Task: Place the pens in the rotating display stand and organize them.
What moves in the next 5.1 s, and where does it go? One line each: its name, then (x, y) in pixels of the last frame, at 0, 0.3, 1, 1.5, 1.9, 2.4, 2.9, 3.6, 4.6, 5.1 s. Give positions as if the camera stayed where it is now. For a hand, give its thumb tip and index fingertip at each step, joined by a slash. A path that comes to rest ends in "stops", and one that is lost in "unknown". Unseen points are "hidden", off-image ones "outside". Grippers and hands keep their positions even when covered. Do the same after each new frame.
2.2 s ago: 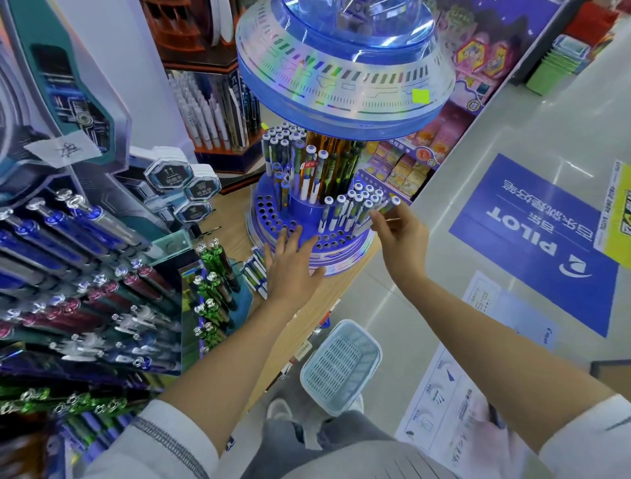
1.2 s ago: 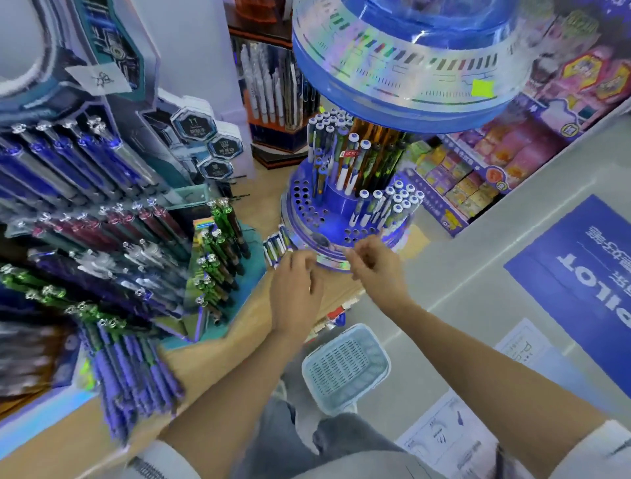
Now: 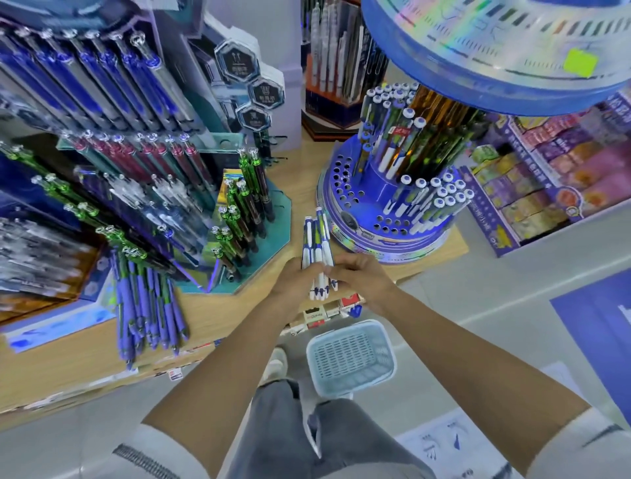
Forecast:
bunch of white pens: (317, 252) (328, 254) (335, 234) (342, 232) (356, 231) (371, 230) (373, 225) (370, 224) (379, 223) (381, 226)
white pen: hidden hidden (391, 214) (415, 220) (448, 217) (465, 209) (477, 195) (466, 198) (463, 194) (461, 197)
left hand: (321, 265)/(326, 264) (339, 272)/(334, 266) (335, 260)/(330, 245) (338, 256)/(339, 240) (348, 257)/(349, 247) (363, 258)/(362, 246) (365, 254)/(363, 242) (363, 253)/(362, 241) (370, 252)/(368, 240) (376, 255)/(375, 242)
right hand: (323, 272)/(321, 268) (335, 280)/(329, 273) (371, 243)/(371, 237) (391, 244)/(393, 239) (419, 241)/(414, 233) (434, 229)/(430, 224) (449, 212)/(462, 210) (444, 206)/(451, 208) (442, 204)/(444, 204) (433, 218)/(429, 224)

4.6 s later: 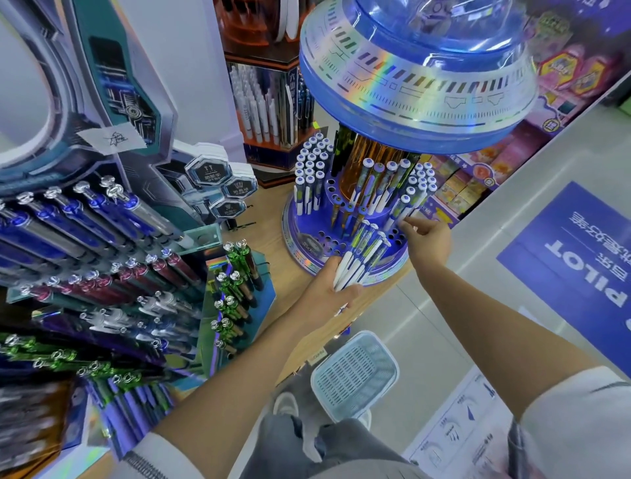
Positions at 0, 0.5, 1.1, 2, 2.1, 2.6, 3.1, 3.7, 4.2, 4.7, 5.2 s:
white pen: hidden hidden (441, 234) (419, 225) (415, 226) (412, 228) hidden hidden hidden hidden hidden
white pen: hidden hidden hidden hidden hidden hidden (430, 230) (409, 228) (410, 223) hidden hidden
white pen: hidden hidden hidden hidden hidden hidden hidden hidden hidden (427, 227) (412, 226)
left hand: (360, 285)/(354, 274) (367, 286)/(362, 275) (369, 280)/(361, 277) (363, 277)/(358, 271) (364, 278)/(359, 272) (364, 280)/(360, 274) (358, 274)/(357, 266) (355, 270)/(353, 268) (358, 269)/(358, 260) (357, 267)/(354, 267) (352, 268)/(351, 267)
right hand: (402, 219)/(403, 217) (403, 237)/(400, 242) (443, 234)/(451, 229) (422, 225)/(437, 216) (415, 228)/(425, 225) (377, 255)/(374, 265) (428, 228)/(430, 225) (404, 225)/(417, 229) (374, 242)/(373, 253) (431, 225)/(438, 236) (414, 222)/(422, 233)

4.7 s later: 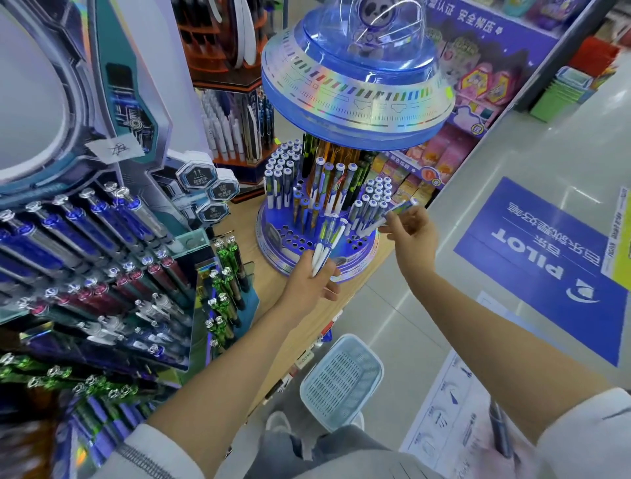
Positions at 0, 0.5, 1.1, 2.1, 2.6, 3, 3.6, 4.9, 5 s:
bunch of white pens: (328, 247) (324, 245) (328, 247) (326, 247) (330, 243) (350, 241) hidden hidden hidden
white pen: (387, 217) (375, 218) (373, 215) hidden hidden hidden hidden hidden hidden
white pen: hidden hidden hidden (365, 227) (360, 222) (376, 216) hidden hidden hidden
white pen: hidden hidden hidden hidden hidden hidden (407, 214) (386, 219) (383, 219)
white pen: hidden hidden hidden hidden hidden hidden (339, 245) (361, 228) (360, 228)
left hand: (332, 260)/(330, 261) (328, 262)/(327, 261) (331, 264)/(329, 264) (324, 263)/(328, 268) (326, 259)/(334, 263) (345, 256)/(352, 259) (358, 251)/(355, 249) (367, 235)/(359, 234) (366, 234)/(360, 235)
right hand: (391, 215)/(398, 224) (376, 215)/(384, 223) (356, 229)/(358, 243) (357, 224)/(370, 235) (352, 225)/(366, 234) (348, 254)/(347, 260) (390, 219)/(393, 224) (376, 228)/(380, 219) (374, 227)/(377, 223)

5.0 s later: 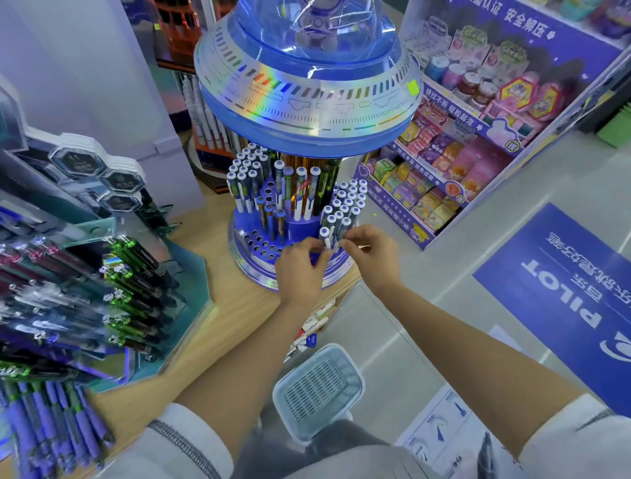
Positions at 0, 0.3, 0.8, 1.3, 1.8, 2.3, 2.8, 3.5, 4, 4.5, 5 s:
white pen: (326, 240) (327, 237) (303, 244) (311, 247) (309, 245) hidden hidden hidden hidden hidden hidden
left hand: (330, 248)/(325, 247) (330, 246)/(325, 245) (310, 251)/(302, 255) (311, 256)/(303, 255) (307, 291)/(291, 255) (224, 362)/(221, 343) outside (45, 430)/(46, 445) (38, 437)/(37, 443) (24, 441)/(3, 473) (5, 449)/(6, 461)
right hand: (341, 241)/(344, 236) (352, 238)/(354, 223) (333, 253)/(353, 228) (334, 259)/(351, 230) (334, 293)/(333, 253) (286, 331)/(273, 322) (71, 449)/(94, 424) (50, 429)/(72, 436) (68, 414)/(76, 419) (64, 422)/(75, 414) (65, 425)/(74, 421)

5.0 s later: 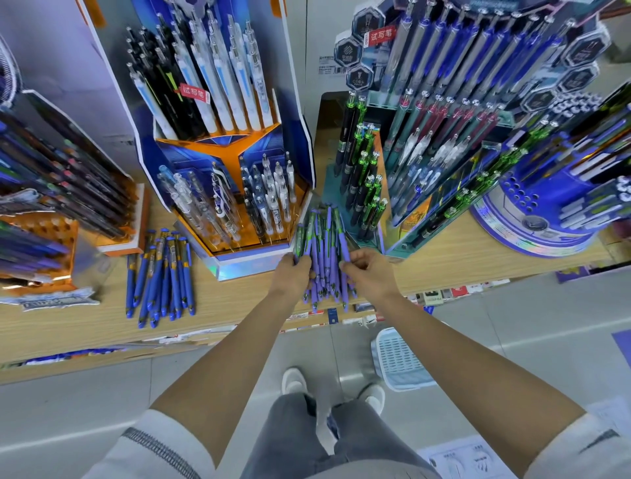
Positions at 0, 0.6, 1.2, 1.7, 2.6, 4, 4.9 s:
blue UFO-shaped rotating pen stand: (577, 153) (577, 153) (577, 153) (577, 153) (577, 153) outside outside
bunch of purple and green pens: (321, 253) (320, 254) (320, 256) (324, 266) (546, 265) (557, 203) (567, 203)
purple and green pen: hidden hidden (344, 253) (345, 260) (589, 265) (611, 212) outside
left hand: (305, 258)/(306, 266) (311, 263)/(310, 270) (312, 264)/(308, 269) (329, 289)/(330, 288) (548, 293)/(547, 287) (557, 219)/(555, 226) (569, 221)/(560, 229)
right hand: (340, 263)/(348, 263) (342, 271)/(354, 283) (340, 277)/(343, 280) (333, 287)/(336, 291) (557, 287)/(562, 282) (577, 228)/(592, 238) (602, 220)/(614, 234)

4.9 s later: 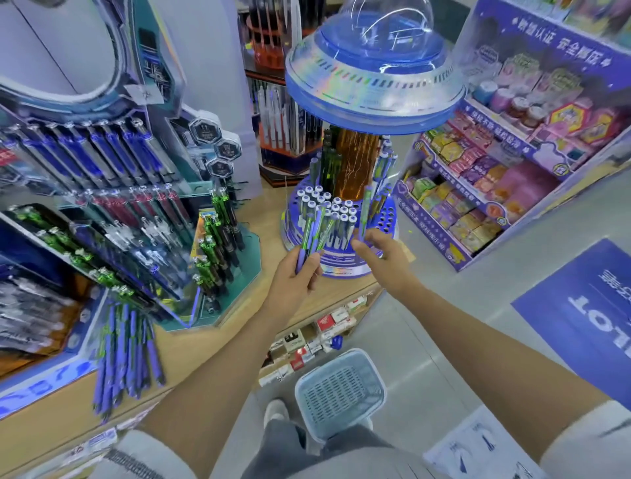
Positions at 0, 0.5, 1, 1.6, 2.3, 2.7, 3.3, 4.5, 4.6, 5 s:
bunch of purple and green pens: (314, 237) (315, 235) (313, 226) (319, 222) (327, 216) (333, 215) (330, 217) (330, 219) (330, 222) (347, 224)
purple and green pen: (364, 214) (374, 195) (393, 190) (376, 193) (371, 221) (376, 229) (386, 203) (380, 209) (376, 211) (374, 207)
left hand: (316, 253)/(320, 259) (318, 250)/(323, 259) (316, 241)/(318, 256) (321, 239)/(324, 252) (326, 233)/(329, 242) (334, 232)/(337, 239) (331, 232)/(332, 241) (332, 237)/(333, 246) (331, 239)/(332, 248) (345, 243)/(347, 249)
right hand: (354, 241)/(361, 252) (355, 221)/(364, 238) (378, 215)/(378, 230) (370, 220)/(369, 224) (358, 241)/(364, 251) (367, 247)/(371, 254) (381, 213)/(380, 216) (380, 220)/(380, 218) (379, 220)/(378, 219) (365, 223)/(362, 231)

